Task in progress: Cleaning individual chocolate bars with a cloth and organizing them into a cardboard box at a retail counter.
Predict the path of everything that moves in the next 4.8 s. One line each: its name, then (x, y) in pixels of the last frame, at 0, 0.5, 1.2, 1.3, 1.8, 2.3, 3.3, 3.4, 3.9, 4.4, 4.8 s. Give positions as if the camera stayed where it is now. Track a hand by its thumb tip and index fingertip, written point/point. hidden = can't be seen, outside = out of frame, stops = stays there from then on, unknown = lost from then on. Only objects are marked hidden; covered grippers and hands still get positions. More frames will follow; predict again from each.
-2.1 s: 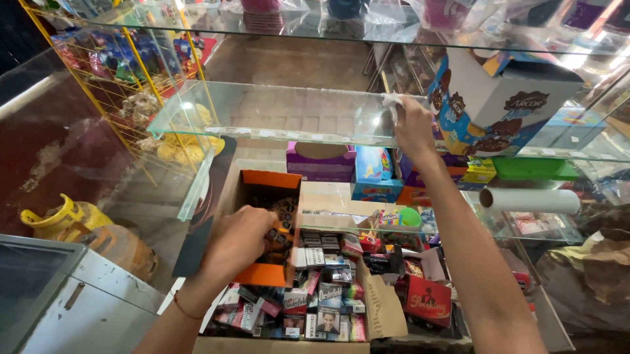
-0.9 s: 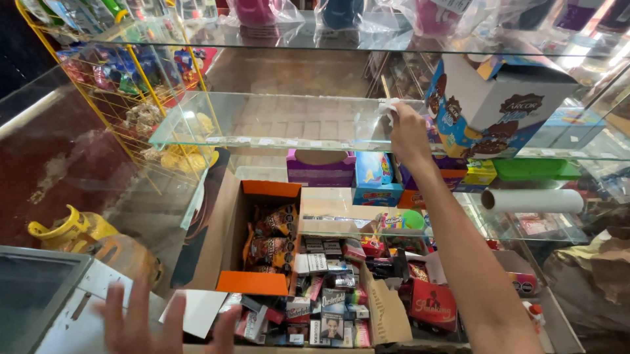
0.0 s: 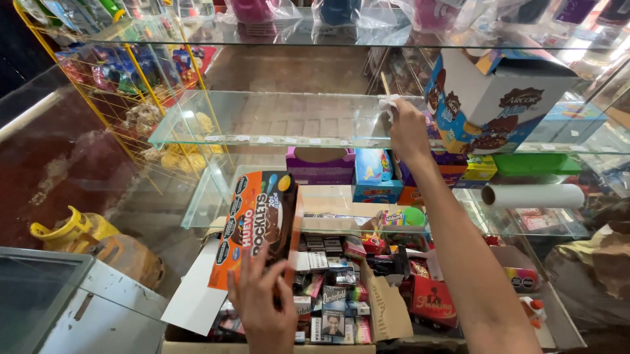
orange Huevo Rocklets box: (256, 228) (254, 230) (253, 232) (252, 233) (256, 236) (260, 239) (270, 272) (256, 269) (203, 198) (205, 162) (211, 160)
white wiping cloth: (390, 104) (388, 104) (389, 103) (388, 103) (390, 104) (388, 106) (305, 256) (325, 240) (370, 276) (384, 293) (382, 302)
left hand: (282, 281)/(284, 263) (284, 277)/(286, 252) (301, 253)/(291, 215) (302, 251)/(291, 209) (322, 282)/(282, 239) (282, 292)/(219, 273) (251, 350)/(216, 320) (267, 316)/(198, 315) (228, 235)/(162, 228) (231, 188)/(181, 178) (228, 188)/(183, 171)
right hand: (391, 107)/(385, 109) (394, 106)/(387, 112) (394, 107)/(387, 109) (395, 109)/(387, 109) (393, 107)/(387, 111) (392, 106)/(386, 105) (305, 297)/(297, 287) (319, 269)/(315, 261) (388, 300)/(363, 282) (392, 345)/(377, 303) (384, 352)/(370, 313)

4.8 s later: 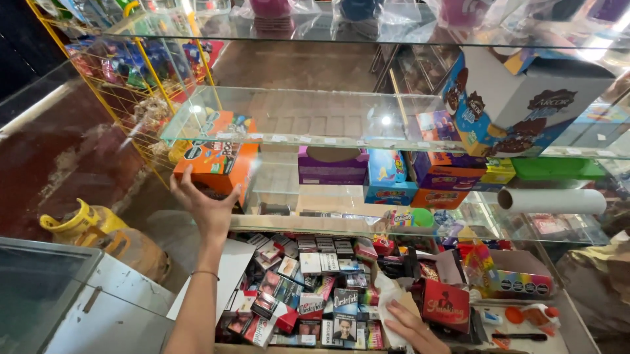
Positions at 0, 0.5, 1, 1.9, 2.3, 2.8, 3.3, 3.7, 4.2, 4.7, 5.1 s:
white wiping cloth: (393, 307) (402, 311) (504, 273) (580, 225) (443, 326) (372, 314) (371, 294) (376, 295) (390, 216) (372, 212) (388, 230)
blue and white Arcor box: (520, 103) (520, 103) (520, 103) (507, 152) (348, 274) (308, 262) (311, 259) (309, 257) (314, 254) stops
left hand: (237, 186)/(192, 168) (236, 174)/(198, 158) (297, 161)/(265, 138) (336, 159)/(317, 133) (291, 241)/(308, 235) (277, 228)/(263, 187) (286, 231)/(276, 207) (277, 217)/(265, 190) (335, 265)/(328, 251) (343, 268)/(333, 239) (324, 258)/(333, 228)
right hand: outside/(380, 318) outside/(391, 323) (474, 261)/(481, 252) (537, 191)/(559, 212) (402, 305)/(425, 308) (349, 306)/(370, 297) (350, 291)/(365, 281) (356, 299)/(365, 265) (397, 218)/(412, 200) (368, 218)/(370, 215) (385, 218)/(383, 216)

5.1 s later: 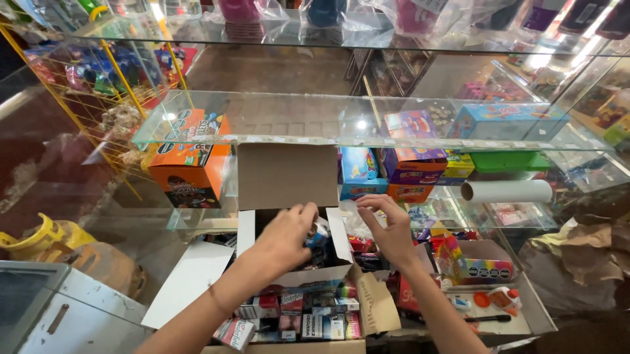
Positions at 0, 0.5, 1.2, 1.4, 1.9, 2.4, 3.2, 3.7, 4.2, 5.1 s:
blue wrapped Arcor chocolate: (317, 236) (333, 211) (334, 202) (336, 200) (357, 154) (377, 118) (370, 115) stops
left hand: (303, 250)/(311, 222) (323, 229)/(335, 185) (305, 199)/(306, 204) (301, 197)/(303, 206) (310, 218)/(317, 238) (293, 239)/(299, 258) (287, 229)/(296, 250) (289, 229)/(297, 250) (286, 230)/(293, 251) (287, 229)/(296, 247)
right hand: (359, 209)/(357, 208) (346, 199)/(334, 189) (367, 185)/(349, 174) (369, 183)/(352, 172) (381, 124)/(376, 142) (381, 95)/(386, 102) (308, 271)/(297, 260) (297, 259)/(301, 263) (300, 263)/(281, 255) (315, 252)/(313, 253)

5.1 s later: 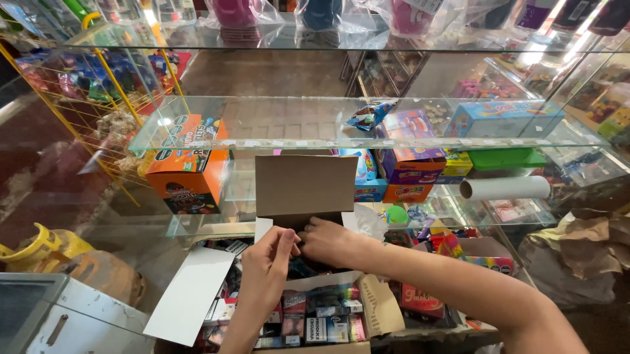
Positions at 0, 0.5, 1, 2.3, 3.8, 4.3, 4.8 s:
blue wrapped Arcor chocolate: hidden (293, 244) (326, 204) (421, 122) (396, 116) stops
left hand: (290, 231)/(300, 249) (270, 225)/(274, 219) (334, 234)/(300, 195) (298, 218)/(290, 202) (286, 220)/(283, 204) (286, 225)/(287, 210) (277, 218)/(272, 201)
right hand: (318, 253)/(315, 254) (298, 259)/(283, 231) (331, 202)/(337, 182) (410, 114)/(445, 91) (272, 261)/(262, 248) (286, 249)/(285, 247) (297, 226)/(292, 231)

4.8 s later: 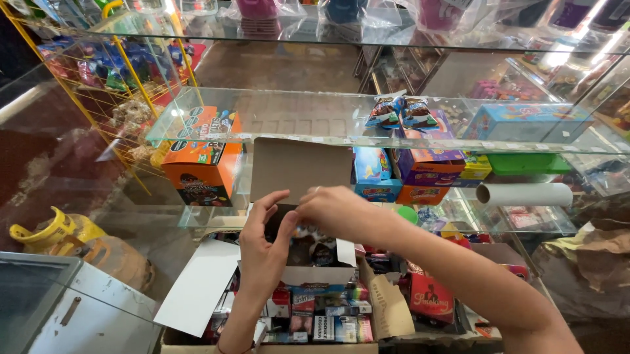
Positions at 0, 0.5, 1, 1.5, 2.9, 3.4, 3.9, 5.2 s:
blue wrapped Arcor chocolate: (310, 232) (333, 222) (334, 211) (330, 203) (334, 110) stops
blue wrapped Arcor chocolate: hidden hidden hidden hidden (324, 250) hidden hidden (337, 205)
left hand: (293, 213)/(288, 195) (326, 236)/(319, 211) (310, 224)/(309, 216) (302, 219)/(299, 213) (281, 221)/(278, 210) (291, 229)/(290, 218) (291, 227)/(287, 214) (306, 218)/(312, 210)
right hand: (311, 221)/(305, 226) (340, 189)/(329, 199) (344, 174)/(335, 162) (351, 168)/(347, 181) (301, 227)/(300, 226) (309, 259)/(310, 259) (305, 251)/(303, 251) (356, 173)/(362, 188)

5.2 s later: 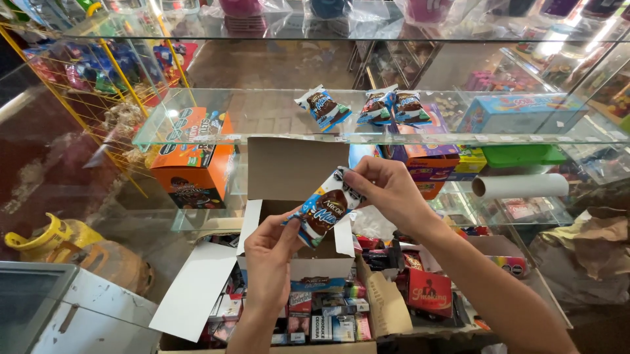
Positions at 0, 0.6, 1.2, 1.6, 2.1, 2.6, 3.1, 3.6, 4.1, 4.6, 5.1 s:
blue wrapped Arcor chocolate: (326, 207) (336, 205) (375, 152) (458, 106) (449, 109) (439, 114) stops
blue wrapped Arcor chocolate: hidden hidden hidden hidden hidden hidden hidden (311, 212) (322, 218) (331, 218) (345, 216)
left hand: (296, 221)/(302, 212) (331, 237)/(336, 240) (340, 238)/(344, 223) (326, 242)/(331, 234) (279, 225)/(281, 215) (282, 227)/(275, 212) (285, 230)/(278, 212) (290, 223)/(275, 197) (317, 231)/(309, 205) (317, 235)/(306, 226) (331, 245)/(320, 229)
right hand: (345, 174)/(352, 189) (352, 170)/(356, 179) (367, 175)/(368, 150) (458, 109)/(481, 97) (411, 109)/(409, 108) (270, 252)/(277, 253) (280, 249)/(284, 242) (329, 208)/(317, 191) (355, 221)/(350, 174) (365, 195)/(362, 203) (373, 188)/(369, 198)

